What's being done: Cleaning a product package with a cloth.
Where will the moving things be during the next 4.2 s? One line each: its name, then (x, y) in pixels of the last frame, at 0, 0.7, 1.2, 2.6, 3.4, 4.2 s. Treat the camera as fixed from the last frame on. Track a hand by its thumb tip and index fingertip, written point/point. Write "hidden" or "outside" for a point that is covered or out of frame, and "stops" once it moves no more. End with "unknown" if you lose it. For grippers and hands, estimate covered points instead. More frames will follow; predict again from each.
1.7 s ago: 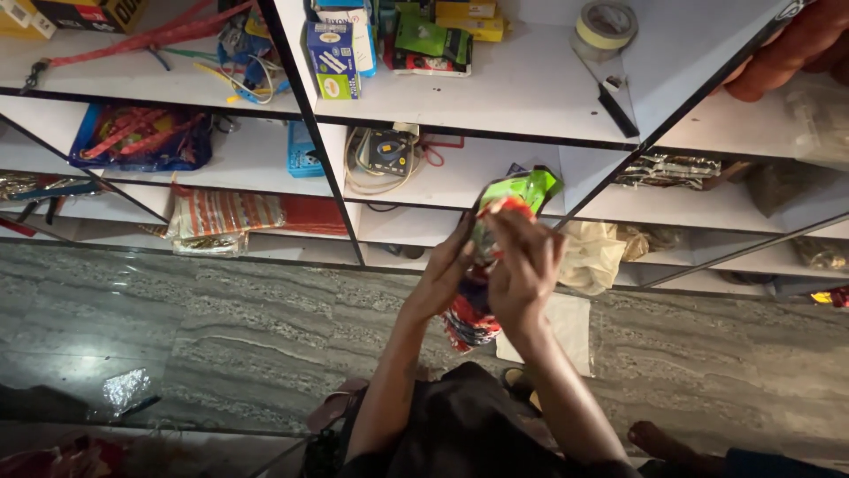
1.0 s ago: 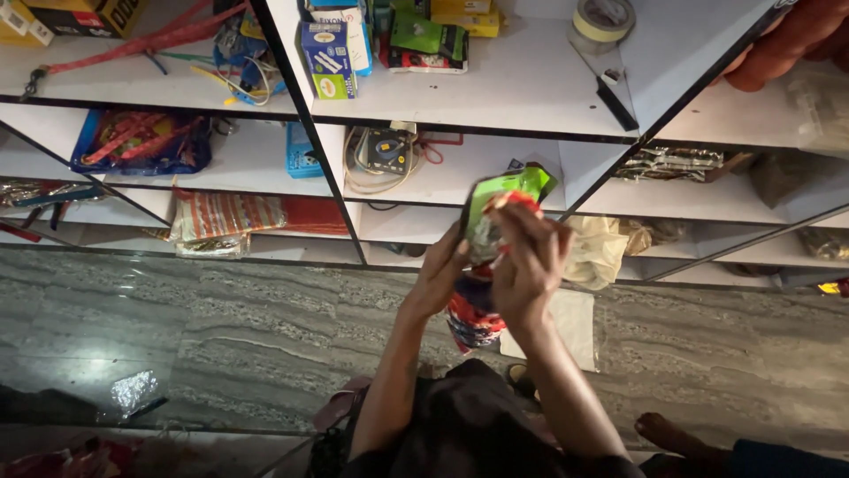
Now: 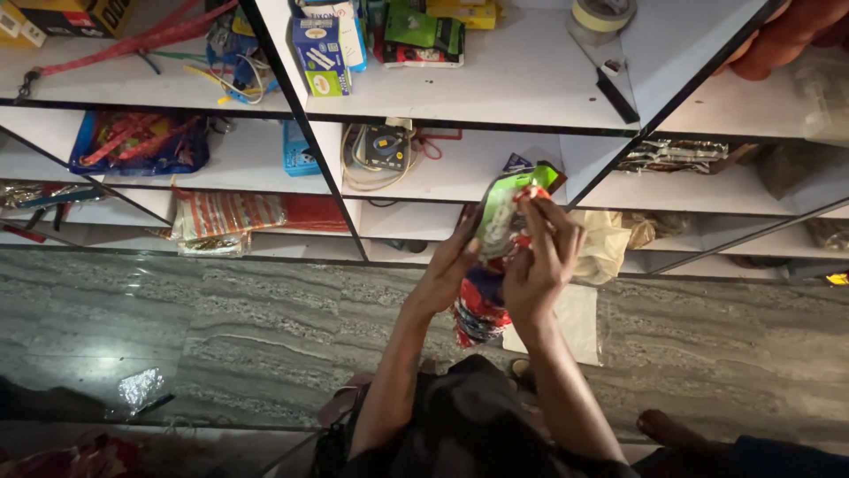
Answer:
green and black product pouch: (509, 212) (506, 196) (497, 199) (471, 193) (447, 183) (439, 184)
red, white and navy patterned cloth: (486, 295) (472, 293) (475, 296) (475, 294) (466, 300) (463, 293)
left hand: (479, 239)/(488, 210) (465, 230)/(478, 203) (463, 231)/(475, 206) (443, 225)/(458, 197) (420, 219)/(428, 185) (416, 220)/(423, 186)
right hand: (535, 243)/(526, 201) (498, 232)/(478, 211) (511, 235)/(489, 205) (506, 250)/(489, 230) (498, 264)/(490, 236) (474, 272)/(459, 251)

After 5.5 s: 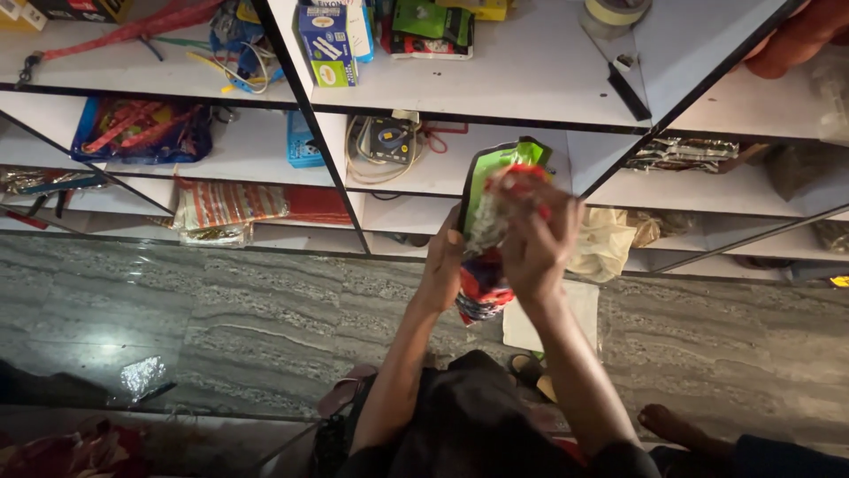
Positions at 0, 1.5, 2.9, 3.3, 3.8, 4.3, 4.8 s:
green and black product pouch: (496, 193) (462, 184) (487, 187) (477, 190) (484, 188) (472, 200) (471, 193)
red, white and navy patterned cloth: (486, 276) (472, 294) (468, 297) (461, 300) (469, 296) stops
left hand: (452, 234)/(481, 200) (427, 228)/(454, 198) (449, 243)/(465, 202) (446, 240)/(459, 195) (450, 250)/(459, 210) (462, 251)/(455, 203) (455, 246)/(452, 197)
right hand: (500, 213)/(494, 203) (500, 264)/(480, 236) (487, 237)/(468, 215) (505, 245)/(483, 211) (488, 227)/(462, 196) (521, 226)/(503, 188) (512, 234)/(495, 186)

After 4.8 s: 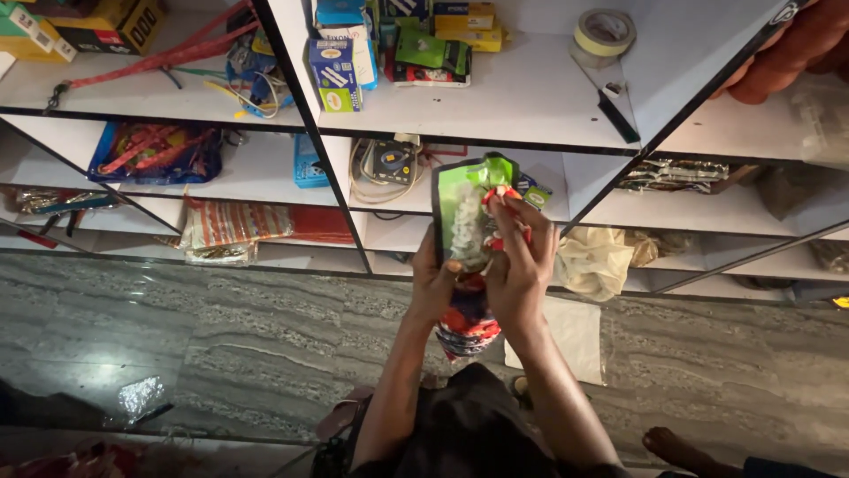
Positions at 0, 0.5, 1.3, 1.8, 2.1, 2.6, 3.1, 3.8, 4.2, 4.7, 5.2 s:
green and black product pouch: (471, 212) (484, 214) (489, 223) (515, 227) (527, 218) (508, 221) (501, 222) (520, 223) (511, 216) (528, 234) (516, 229)
red, white and navy patterned cloth: (468, 316) (472, 321) (479, 322) (505, 317) (506, 320) (494, 315) (490, 312) (496, 332) (487, 326) (506, 337) (504, 330)
left hand: (456, 263)/(453, 216) (461, 258)/(466, 221) (461, 263)/(471, 228) (481, 273)/(481, 230) (491, 263)/(500, 223) (480, 262)/(485, 227) (467, 262)/(482, 223) (493, 265)/(496, 226) (488, 263)/(494, 225) (504, 274)/(505, 232) (489, 275)/(496, 232)
right hand: (510, 252)/(493, 206) (517, 237)/(501, 194) (527, 245)/(517, 195) (556, 257)/(544, 213) (547, 265)/(530, 222) (540, 238)/(525, 198) (541, 260)/(530, 213) (541, 269)/(532, 227) (526, 285)/(518, 247) (555, 245)/(545, 209) (559, 256)/(550, 208)

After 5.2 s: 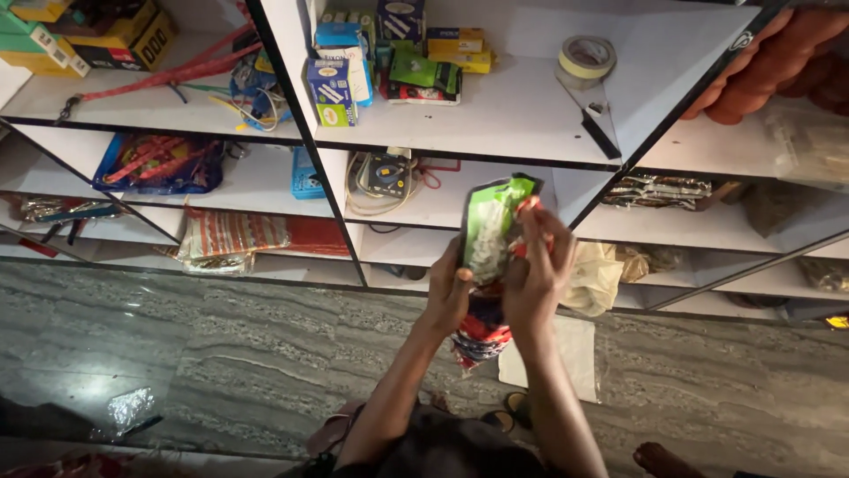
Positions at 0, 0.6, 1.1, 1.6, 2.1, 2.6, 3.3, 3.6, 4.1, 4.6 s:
green and black product pouch: (495, 228) (510, 222) (481, 215) (507, 221) (482, 231) (505, 243) (501, 229) (495, 225) (524, 244) (530, 236)
red, white and navy patterned cloth: (483, 327) (469, 340) (469, 323) (473, 335) (486, 329) (483, 332) (483, 332) (485, 323) (487, 335) (488, 335)
left hand: (466, 271)/(478, 232) (462, 265)/(490, 233) (445, 255)/(469, 234) (470, 264)/(489, 232) (470, 255)/(470, 227) (493, 255)/(493, 236) (473, 254)/(484, 229) (461, 248)/(481, 221) (493, 273)/(503, 246) (487, 280)/(494, 250)
right hand: (537, 256)/(527, 209) (511, 269)/(494, 247) (491, 295)/(486, 267) (505, 270)/(491, 253) (547, 276)/(537, 242) (530, 287)/(518, 263) (534, 283)/(529, 244) (523, 291)/(506, 267) (553, 276)/(549, 235) (529, 269)/(510, 245)

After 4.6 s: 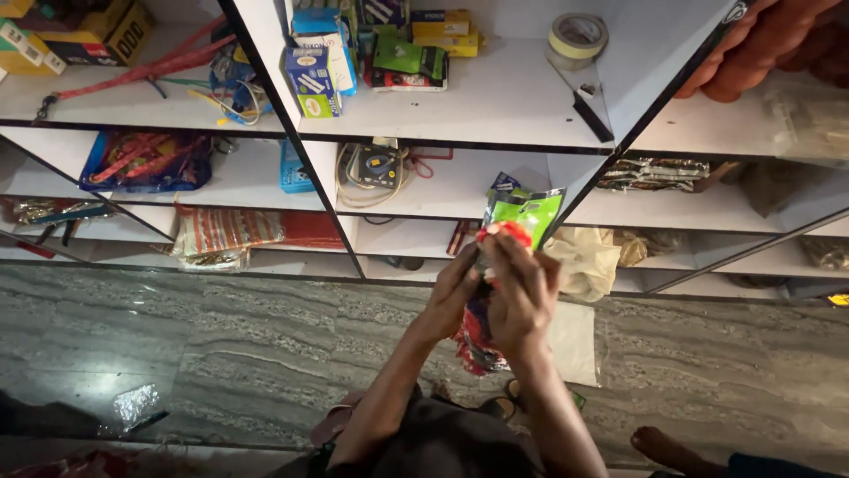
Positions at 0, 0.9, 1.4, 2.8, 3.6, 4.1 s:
green and black product pouch: (520, 226) (494, 210) (473, 199) (516, 212) (490, 206) (468, 199)
red, white and navy patterned cloth: (479, 329) (458, 323) (454, 321) (467, 329) (457, 338) (460, 330)
left hand: (477, 272)/(484, 241) (439, 242)/(480, 235) (426, 229)/(458, 210) (465, 251)/(483, 214) (438, 238)/(467, 199) (425, 227)/(450, 195)
right hand: (519, 260)/(498, 237) (480, 275)/(465, 250) (463, 293)/(450, 266) (505, 256)/(480, 226) (491, 279)/(478, 256) (500, 288)/(481, 265)

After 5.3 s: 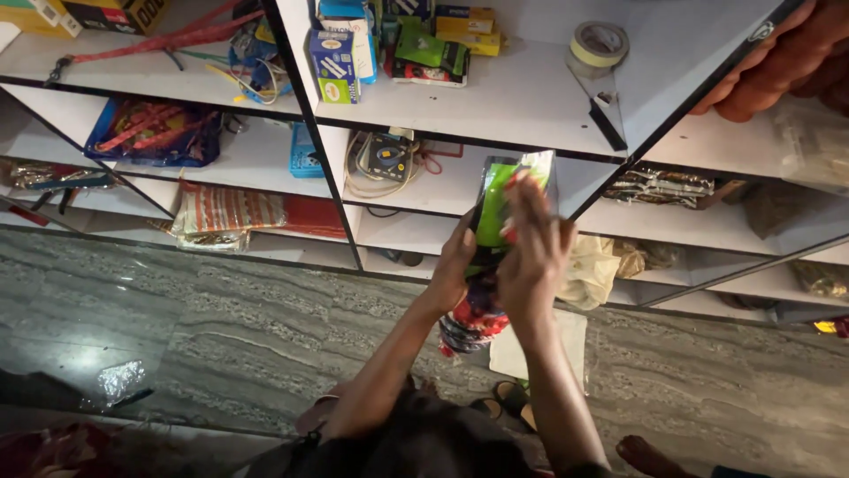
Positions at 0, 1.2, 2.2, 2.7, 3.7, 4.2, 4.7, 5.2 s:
green and black product pouch: (504, 210) (389, 151) hidden hidden hidden (424, 124) (420, 134) (419, 136)
red, white and navy patterned cloth: (475, 313) (460, 282) (479, 243) (477, 231) (486, 232) (493, 236) (489, 237) (498, 196)
green pouch with black band: (431, 52) (431, 52) (431, 52) (431, 52) (431, 52) (431, 52) (431, 52) (441, 88)
left hand: (466, 231)/(490, 205) (393, 192)/(390, 173) (423, 98)/(441, 76) (412, 104)/(431, 81) (420, 46)/(415, 23) (452, 100)/(438, 87) (413, 162)/(423, 105) (413, 160)/(420, 111)
right hand: (537, 231)/(524, 190) (505, 257)/(498, 211) (514, 236)/(502, 199) (505, 227)/(494, 189) (508, 225)/(511, 190) (523, 229)/(516, 198) (520, 226)/(515, 193) (459, 124)/(477, 129)

